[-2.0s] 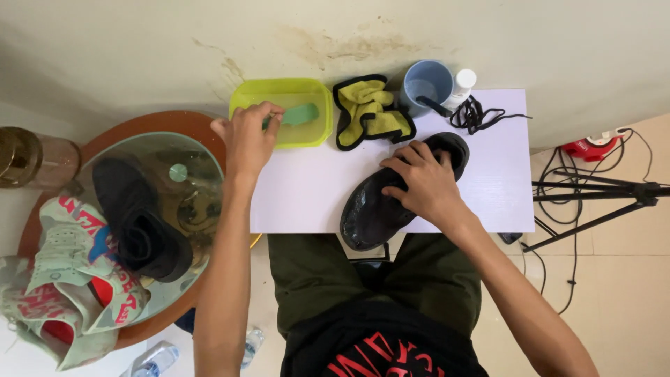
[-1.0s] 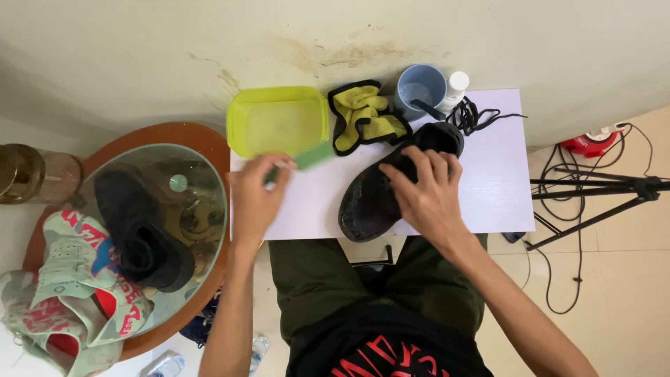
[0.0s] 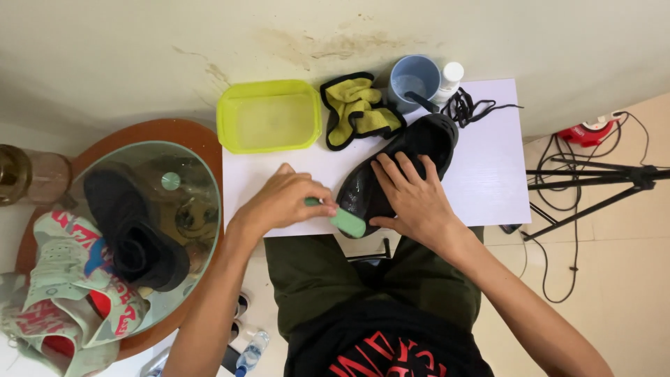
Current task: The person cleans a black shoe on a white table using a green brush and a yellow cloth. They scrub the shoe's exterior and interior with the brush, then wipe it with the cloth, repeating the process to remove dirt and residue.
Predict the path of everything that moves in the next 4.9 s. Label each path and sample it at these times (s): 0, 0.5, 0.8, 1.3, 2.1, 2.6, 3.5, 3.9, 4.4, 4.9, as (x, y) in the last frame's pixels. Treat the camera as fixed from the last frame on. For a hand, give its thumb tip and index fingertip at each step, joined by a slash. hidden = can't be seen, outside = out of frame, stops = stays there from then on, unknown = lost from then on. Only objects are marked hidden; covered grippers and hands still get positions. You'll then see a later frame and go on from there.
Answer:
green brush: (335, 215) (341, 188) (338, 199) (345, 172) (338, 211) (338, 183) (334, 214) (334, 198) (334, 215) (339, 216)
left hand: (332, 216)/(322, 211) (338, 185)/(326, 185) (336, 197)/(327, 196) (348, 172)/(341, 175) (332, 210)/(326, 210) (329, 183)/(330, 187) (323, 207)/(324, 215) (328, 198)/(325, 203) (326, 215)/(326, 219) (333, 219)/(332, 224)

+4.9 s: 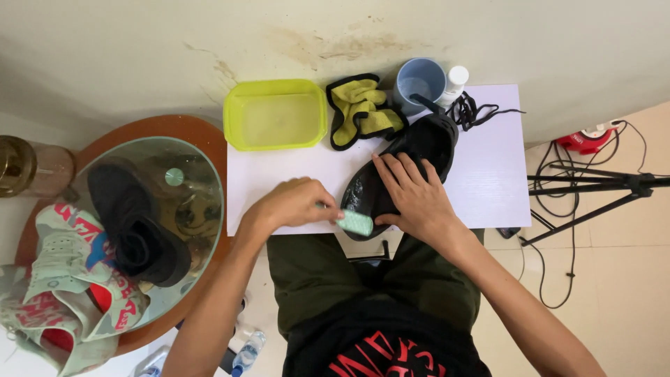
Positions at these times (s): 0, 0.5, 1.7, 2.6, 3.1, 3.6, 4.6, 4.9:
black shoe: (398, 176) (399, 178) (397, 177) (396, 177) (398, 180) (395, 181) (381, 193) (371, 199)
green brush: (341, 216) (338, 189) (346, 215) (348, 175) (328, 185) (331, 191) (325, 179) (322, 173)
left hand: (335, 218)/(334, 223) (330, 192)/(327, 193) (343, 211)/(341, 213) (343, 172)/(339, 176) (323, 193)/(324, 185) (333, 203)/(328, 197) (322, 192)/(324, 191) (324, 183)/(327, 182)
right hand: (377, 225)/(377, 157) (377, 223)/(378, 154) (380, 223)/(380, 150) (380, 226)/(382, 148) (401, 183)/(421, 134) (406, 173)/(425, 157) (443, 166)/(432, 177) (398, 184)/(393, 179)

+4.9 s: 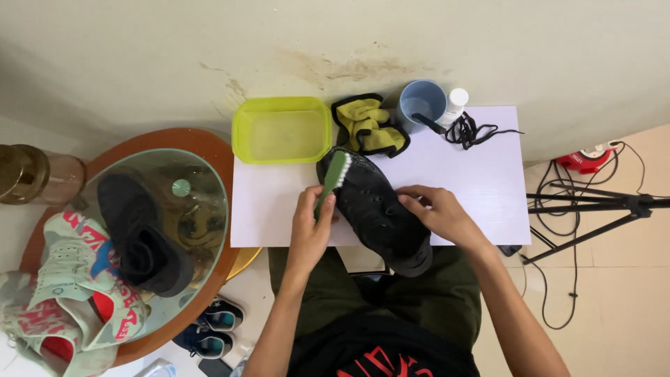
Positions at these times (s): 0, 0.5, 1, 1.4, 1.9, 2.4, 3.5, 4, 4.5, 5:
black shoe: (377, 210) (362, 223) (386, 220) (384, 215) (387, 214) (385, 214) stops
green brush: (331, 184) (338, 179) (324, 194) (314, 200) (334, 193) (327, 191) (301, 189) (286, 184) (281, 137) (273, 134)
left hand: (333, 194)/(335, 193) (337, 192)/(342, 189) (320, 204)/(322, 196) (308, 211)/(303, 202) (330, 198)/(323, 197) (324, 191)/(315, 192) (298, 193)/(295, 194) (279, 188)/(280, 188) (276, 143)/(274, 137) (265, 146)/(266, 139)
right hand: (403, 196)/(398, 191) (387, 205)/(386, 228) (388, 183)/(382, 199) (378, 215)/(378, 185) (374, 227)/(365, 215) (373, 226)/(372, 222) (371, 226)/(373, 227) (368, 226)/(372, 225) (371, 224)/(353, 218) (370, 225)/(356, 226)

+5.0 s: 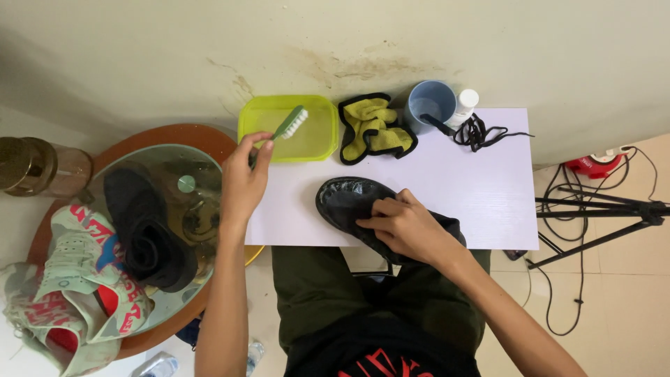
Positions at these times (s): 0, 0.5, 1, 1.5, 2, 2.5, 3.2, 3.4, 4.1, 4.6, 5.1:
green brush: (280, 132) (321, 192) (354, 204) (358, 206) (356, 204) (348, 206) (333, 201) (337, 210) (318, 206) (325, 211) (329, 195)
left hand: (272, 144)/(273, 137) (314, 200)/(316, 189) (346, 211)/(344, 211) (355, 212)/(351, 210) (350, 210)/(347, 209) (342, 212)/(340, 212) (334, 209)/(326, 205) (332, 218)/(326, 211) (309, 214)/(305, 205) (315, 218)/(318, 210) (324, 202)/(320, 196)
right hand: (375, 225)/(361, 226) (378, 252)/(368, 229) (382, 240)/(365, 229) (388, 246)/(350, 228) (386, 250)/(340, 220) (382, 258)/(338, 225) (374, 240)/(342, 229) (370, 240)/(344, 230) (377, 239)/(342, 229) (372, 235)/(342, 229) (372, 235)/(346, 230)

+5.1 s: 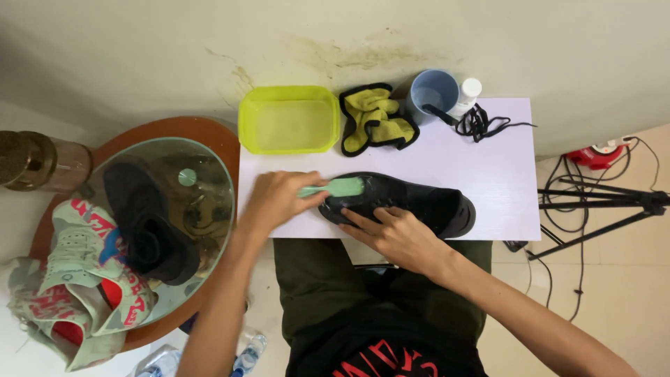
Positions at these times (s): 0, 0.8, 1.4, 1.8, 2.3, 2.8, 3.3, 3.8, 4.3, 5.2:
green brush: (330, 188) (367, 191) (369, 195) (354, 189) (337, 196) (315, 211) (317, 210) (314, 217) (318, 206) (336, 210)
left hand: (324, 195)/(320, 189) (364, 199)/(357, 192) (370, 204)/(363, 197) (350, 199)/(343, 197) (333, 205)/(326, 203) (307, 220)/(299, 219) (316, 220)/(309, 220) (307, 225)/(299, 225) (317, 215)/(311, 213) (330, 220)/(326, 216)
right hand: (372, 228)/(346, 223) (376, 228)/(374, 236) (376, 231)/(380, 239) (372, 226)/(375, 238) (372, 230)/(347, 224) (379, 231)/(347, 224) (389, 226)/(348, 213) (392, 224)/(351, 216) stops

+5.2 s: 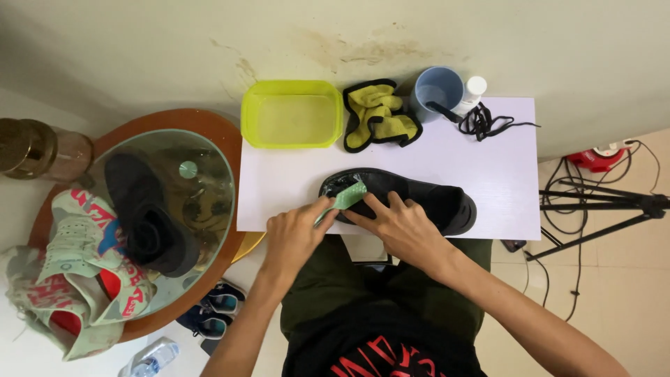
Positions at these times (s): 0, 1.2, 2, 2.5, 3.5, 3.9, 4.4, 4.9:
green brush: (338, 204) (280, 119) (293, 124) (272, 125) stops
yellow and grey cloth with black trim: (379, 115) (379, 115) (368, 112) (365, 117) (388, 155) (384, 174) (324, 196) (378, 170)
left hand: (331, 214)/(328, 211) (275, 133)/(272, 113) (296, 150)/(283, 129) (276, 149)/(264, 134) (374, 174)/(387, 131) (376, 196)/(383, 177) (330, 196)/(332, 195) (363, 192)/(383, 163)
right hand: (395, 215)/(351, 210) (398, 213)/(384, 201) (387, 131)/(366, 97) (384, 128)/(376, 106) (402, 179)/(406, 157) (396, 197)/(413, 164) (397, 189)/(411, 175) (394, 199)/(409, 173)

